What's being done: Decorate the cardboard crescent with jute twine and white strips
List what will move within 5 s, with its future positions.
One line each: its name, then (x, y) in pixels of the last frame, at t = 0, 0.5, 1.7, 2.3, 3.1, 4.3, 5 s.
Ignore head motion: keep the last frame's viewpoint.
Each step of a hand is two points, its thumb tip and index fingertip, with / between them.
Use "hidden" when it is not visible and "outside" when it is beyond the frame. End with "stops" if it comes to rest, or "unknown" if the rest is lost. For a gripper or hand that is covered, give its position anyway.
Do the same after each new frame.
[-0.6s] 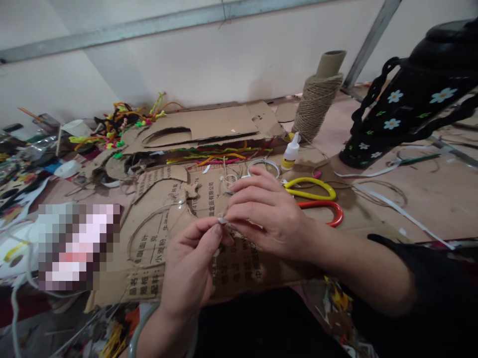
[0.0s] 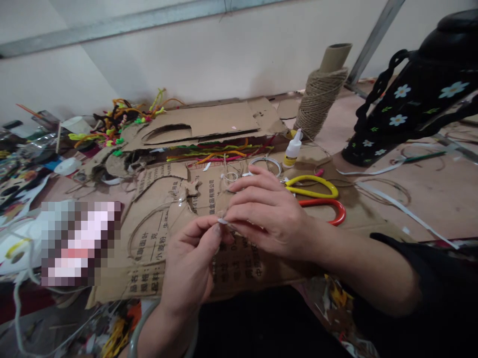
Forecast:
white tape strip: (222, 221) (222, 223) (222, 222) (220, 222) (227, 222) (233, 220) (234, 226)
left hand: (223, 222)/(223, 224) (224, 224)/(225, 229) (225, 223)/(228, 220) (224, 223)/(227, 223) (227, 223)/(231, 220) (227, 225)/(228, 220) (232, 226)/(232, 227)
right hand: (231, 223)/(227, 221) (232, 222)/(228, 222) (234, 225)/(228, 221) (234, 227)/(225, 221) (235, 223)/(229, 221) (236, 219)/(237, 226) (242, 226)/(242, 231)

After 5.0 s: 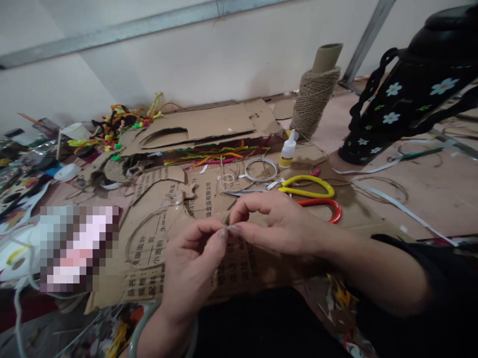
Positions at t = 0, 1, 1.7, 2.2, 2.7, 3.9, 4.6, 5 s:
left hand: (225, 229)/(225, 230) (228, 228)/(232, 233) (229, 232)/(233, 235) (229, 231)/(234, 235) (229, 231)/(234, 235) (223, 232)/(223, 234) (228, 229)/(230, 235) (230, 232)/(232, 236)

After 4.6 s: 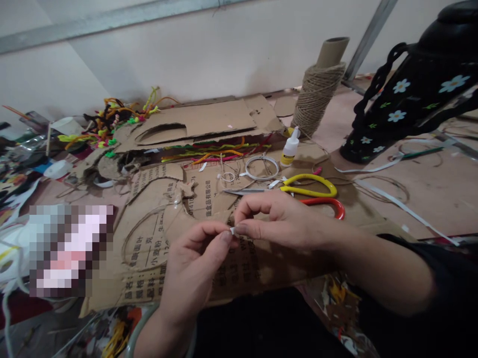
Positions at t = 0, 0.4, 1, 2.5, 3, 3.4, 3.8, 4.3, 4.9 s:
left hand: (231, 231)/(233, 236) (233, 233)/(235, 238) (236, 233)/(236, 238) (238, 238)/(237, 245) (238, 237)/(235, 245) (228, 227)/(226, 237) (225, 221)/(224, 228) (229, 224)/(228, 227) (228, 226)/(229, 227)
right hand: (236, 227)/(242, 234) (241, 232)/(244, 237) (238, 235)/(242, 236) (244, 239)/(247, 242) (238, 236)/(239, 237) (236, 222)/(240, 207) (251, 238)/(242, 234) (237, 227)/(234, 223) (239, 224)/(231, 227)

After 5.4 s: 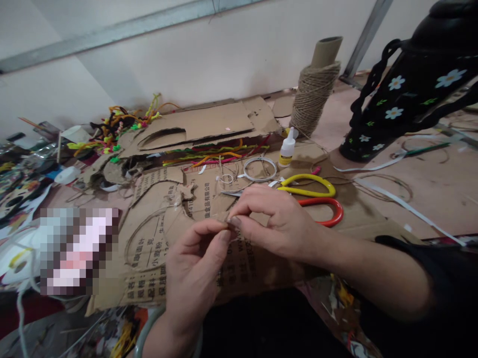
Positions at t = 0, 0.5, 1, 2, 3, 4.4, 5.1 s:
white tape strip: (229, 227) (222, 232) (226, 256) (208, 275) (210, 204) (219, 187) (224, 191)
cardboard crescent: (195, 214) (195, 214) (195, 214) (195, 214) (175, 241) (216, 173) (225, 169)
length of jute twine: (140, 226) (140, 226) (140, 226) (140, 226) (140, 226) (188, 161) (194, 161)
left hand: (224, 231)/(224, 228) (224, 239)/(226, 238) (219, 253)/(225, 257) (196, 282)/(199, 275) (165, 297)/(173, 284) (218, 185)/(221, 182) (226, 195)/(229, 180)
right hand: (233, 220)/(232, 227) (233, 216)/(231, 231) (227, 251)/(223, 254) (211, 275)/(220, 272) (212, 239)/(210, 210) (228, 185)/(233, 190) (234, 187)/(239, 193)

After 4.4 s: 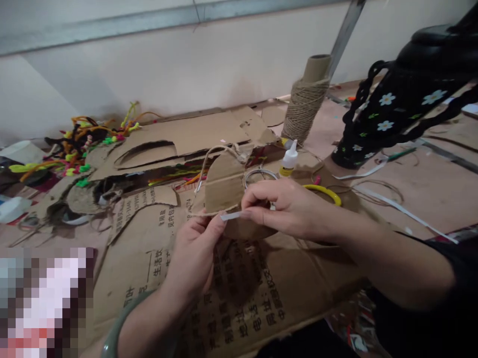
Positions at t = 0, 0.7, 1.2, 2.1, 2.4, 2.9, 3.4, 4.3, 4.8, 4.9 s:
white tape strip: (232, 216) (236, 218) (241, 214) (255, 207) (257, 209) (243, 213) (253, 213) (240, 216) (240, 208) (238, 208)
cardboard crescent: (235, 204) (232, 200) (232, 199) (228, 201) (229, 201) (235, 205) (232, 210) (237, 215) stops
length of jute twine: (196, 191) (191, 193) (192, 194) (191, 194) (192, 195) (201, 195) (200, 199) stops
left hand: (231, 213)/(232, 208) (240, 223)/(239, 203) (244, 214)/(239, 196) (235, 214)/(232, 196) (235, 218)/(233, 203) (234, 212)/(236, 202) (238, 220)/(235, 200) (233, 215)/(233, 201) (226, 209)/(228, 198) (226, 208)/(228, 197)
right hand: (243, 213)/(248, 217) (247, 212)/(252, 218) (246, 211)/(252, 218) (240, 211)/(252, 207) (242, 214)/(256, 215) (240, 211)/(247, 215) (240, 220)/(250, 225) (239, 207)/(258, 217) (255, 205)/(242, 200) (256, 206)/(239, 203)

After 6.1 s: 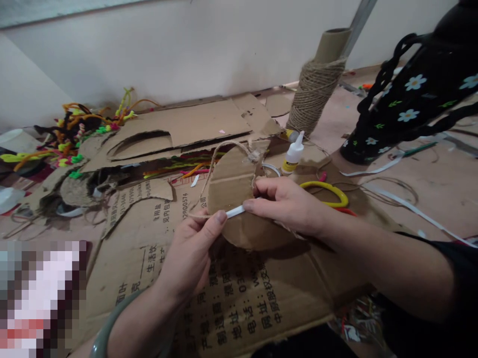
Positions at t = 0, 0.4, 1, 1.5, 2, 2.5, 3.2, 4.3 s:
white tape strip: (236, 211) (238, 213) (244, 199) (248, 224) (260, 222) (256, 213) (236, 189) (234, 187)
cardboard crescent: (239, 209) (241, 208) (251, 195) (249, 214) (241, 213) (233, 211) (218, 199) (218, 196)
length of jute twine: (202, 189) (203, 189) (211, 196) (215, 199) (207, 195) (198, 180) (175, 184) (159, 198)
left hand: (228, 210)/(233, 205) (227, 213)/(229, 211) (201, 205)/(214, 212) (211, 213)/(220, 211) (252, 236)/(255, 231) (244, 229)/(248, 228) (230, 208)/(236, 208) (232, 222)/(241, 218)
right hand: (240, 205)/(248, 212) (239, 210)/(244, 212) (250, 193)/(247, 195) (252, 214)/(254, 217) (253, 227)/(266, 227) (242, 217)/(239, 190) (243, 218)/(230, 214) (243, 211)/(243, 213)

